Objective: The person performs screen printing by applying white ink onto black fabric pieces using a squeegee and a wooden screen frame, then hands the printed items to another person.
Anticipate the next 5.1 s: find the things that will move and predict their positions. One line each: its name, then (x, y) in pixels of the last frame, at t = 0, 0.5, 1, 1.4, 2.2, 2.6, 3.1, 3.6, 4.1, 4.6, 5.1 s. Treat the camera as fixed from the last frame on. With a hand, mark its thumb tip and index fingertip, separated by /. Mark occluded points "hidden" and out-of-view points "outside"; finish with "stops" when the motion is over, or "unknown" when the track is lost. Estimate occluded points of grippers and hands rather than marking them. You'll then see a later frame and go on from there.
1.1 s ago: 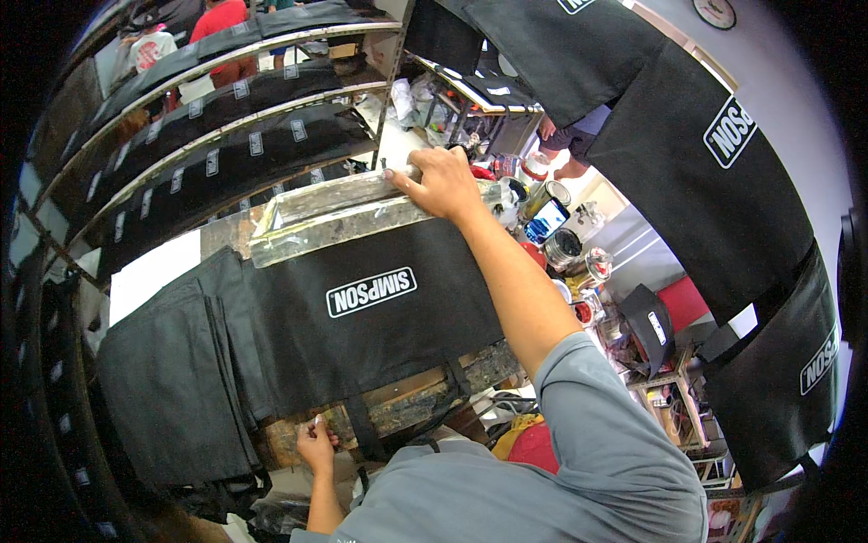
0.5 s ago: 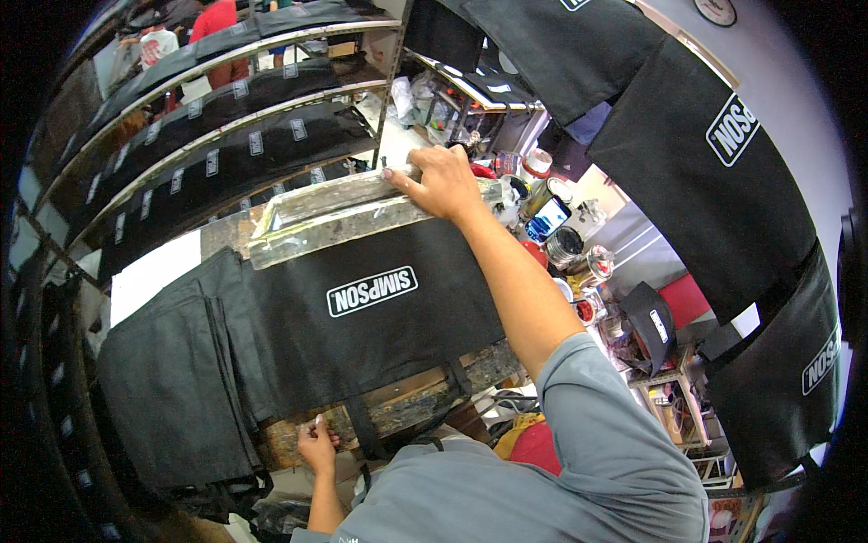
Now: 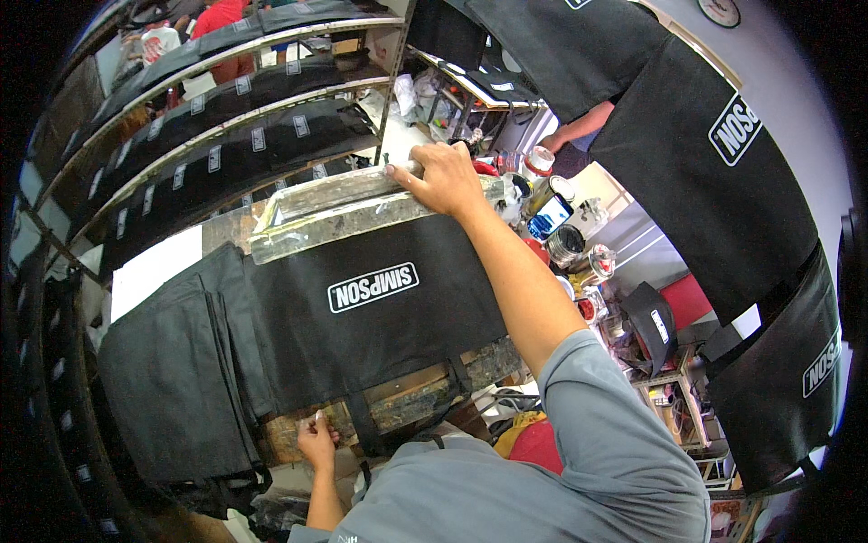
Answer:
black tote bag with white SIMPSON logo: (372, 308) (372, 308) (372, 308) (372, 308) (372, 308) (372, 308) (372, 308) (367, 307) (298, 324) (199, 312) (212, 293)
wooden screen printing frame: (370, 209) (369, 206) (369, 203) (369, 204) (370, 205) (370, 200) (357, 203) stops
left hand: (318, 412)/(321, 421) (320, 411)/(324, 418) (322, 412)/(325, 419) (317, 410)/(320, 418) (318, 410)/(320, 418) (317, 407)/(316, 412) (307, 394)/(313, 405) (311, 397)/(312, 401) (190, 329)/(183, 329) (112, 352)/(100, 362) (134, 321)/(114, 323)
right hand: (389, 172)/(418, 167) (389, 170)/(418, 167) (391, 170)/(421, 169) (393, 170)/(424, 168) (393, 172)/(422, 169) (394, 170)/(419, 158) (396, 169)/(424, 163) (397, 170)/(426, 163) (402, 169)/(428, 163) (402, 172)/(429, 166) (411, 172)/(435, 167)

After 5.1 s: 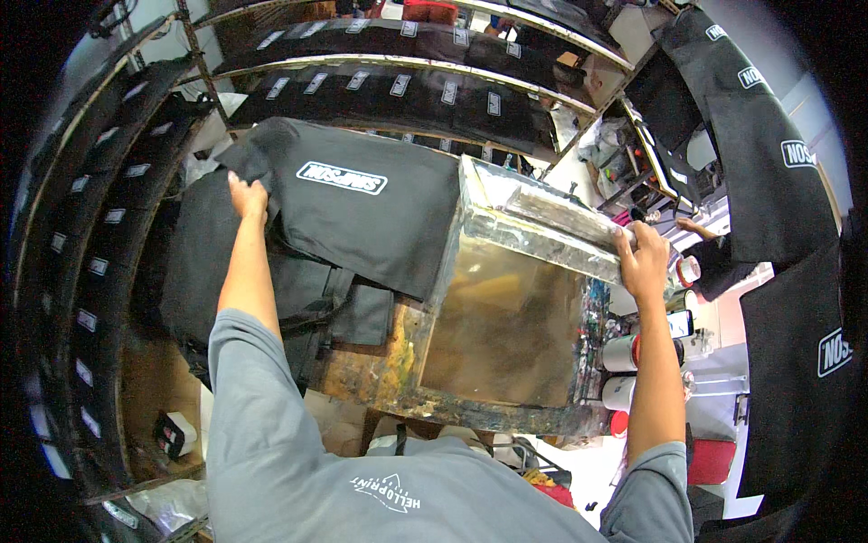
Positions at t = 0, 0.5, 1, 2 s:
wooden screen printing frame: (548, 220) (546, 221) (546, 217) (562, 233)
left hand: (255, 183)/(232, 172) (318, 196)/(308, 180) (331, 317)/(310, 298) (310, 296)/(299, 290)
right hand: (615, 231)/(631, 238) (614, 236)/(630, 240) (617, 224)/(630, 223) (599, 221)/(616, 227)

